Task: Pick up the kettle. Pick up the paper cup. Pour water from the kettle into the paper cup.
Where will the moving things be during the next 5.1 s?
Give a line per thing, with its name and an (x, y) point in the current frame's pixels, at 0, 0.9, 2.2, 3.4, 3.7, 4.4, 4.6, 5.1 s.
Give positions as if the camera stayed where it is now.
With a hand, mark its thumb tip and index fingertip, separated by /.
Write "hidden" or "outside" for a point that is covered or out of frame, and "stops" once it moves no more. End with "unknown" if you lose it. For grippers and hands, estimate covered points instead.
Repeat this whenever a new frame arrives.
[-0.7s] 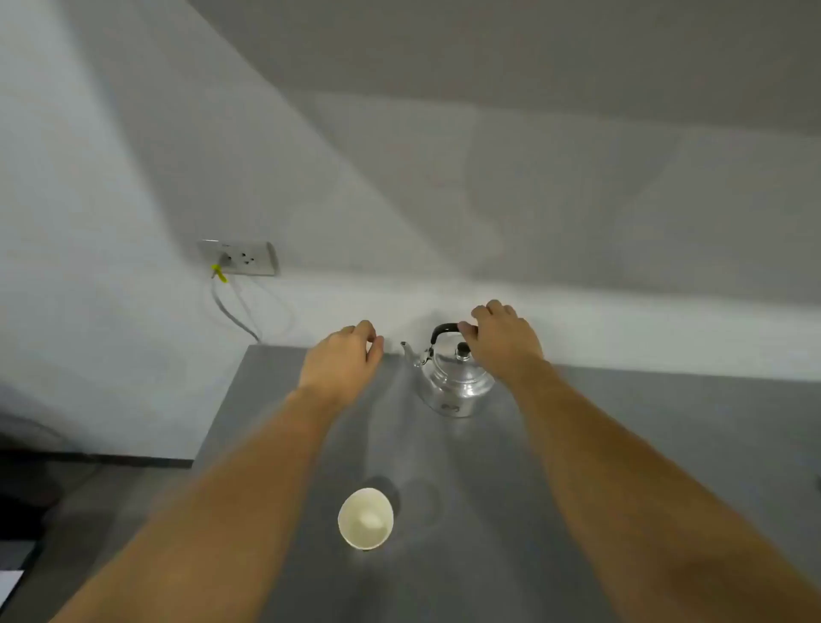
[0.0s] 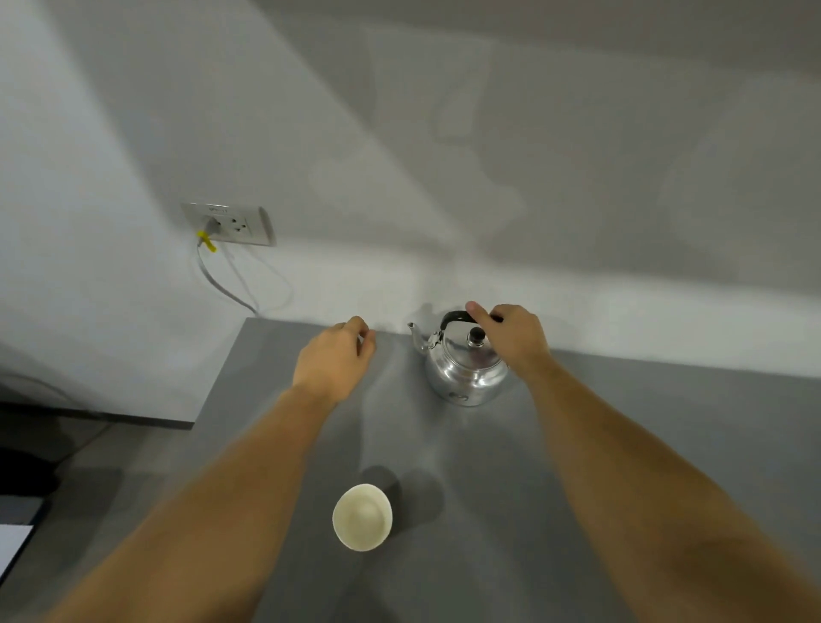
silver metal kettle: (466, 364) (481, 494) (460, 550) (455, 548) (455, 548) (456, 542) stops
left hand: (367, 330)/(362, 339) (326, 534)/(346, 488) (379, 546)/(369, 490) stops
right hand: (471, 301)/(492, 338) (486, 417)/(528, 461) (400, 480)/(451, 499) (372, 465)/(429, 489) (372, 463)/(428, 488) (366, 464)/(418, 488) (364, 463)/(417, 485) (361, 463)/(416, 480)

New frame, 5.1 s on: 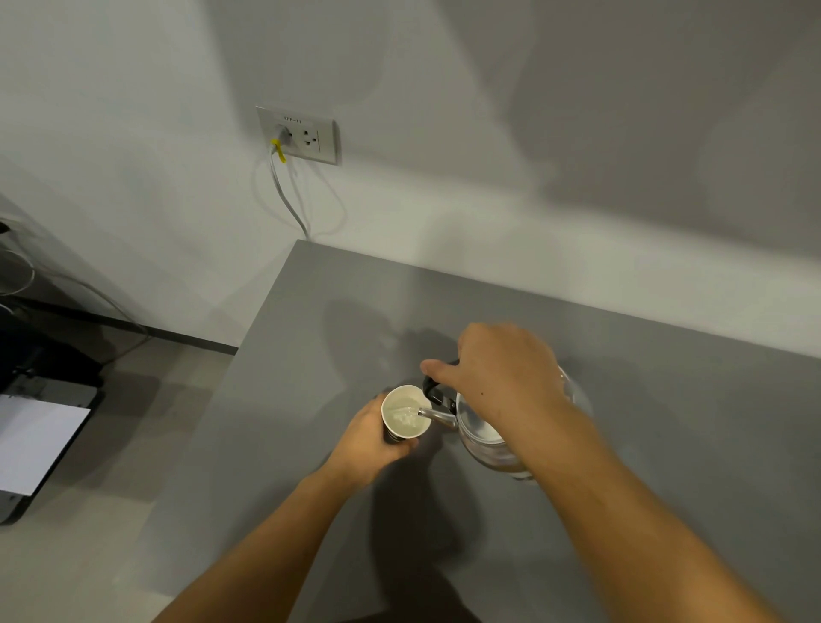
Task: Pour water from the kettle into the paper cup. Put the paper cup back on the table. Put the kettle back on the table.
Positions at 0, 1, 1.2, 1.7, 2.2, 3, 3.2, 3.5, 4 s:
silver metal kettle: (509, 424) (509, 424) (510, 424) (527, 447) (523, 462) (546, 362) (541, 323) (531, 300) (523, 298)
left hand: (422, 444)/(416, 395) (419, 442)/(413, 395) (419, 441)/(413, 395) (422, 444)/(415, 398) (419, 450)/(410, 407) (428, 322)/(422, 332) (432, 312)/(422, 324) (432, 303)/(422, 315) (438, 297)/(428, 308)
right hand: (425, 356)/(477, 370) (425, 355)/(475, 369) (426, 356)/(478, 370) (478, 366)/(530, 399) (503, 383)/(550, 432) (589, 277)/(594, 333) (581, 261)/(594, 292) (569, 246)/(568, 275) (556, 241)/(558, 274)

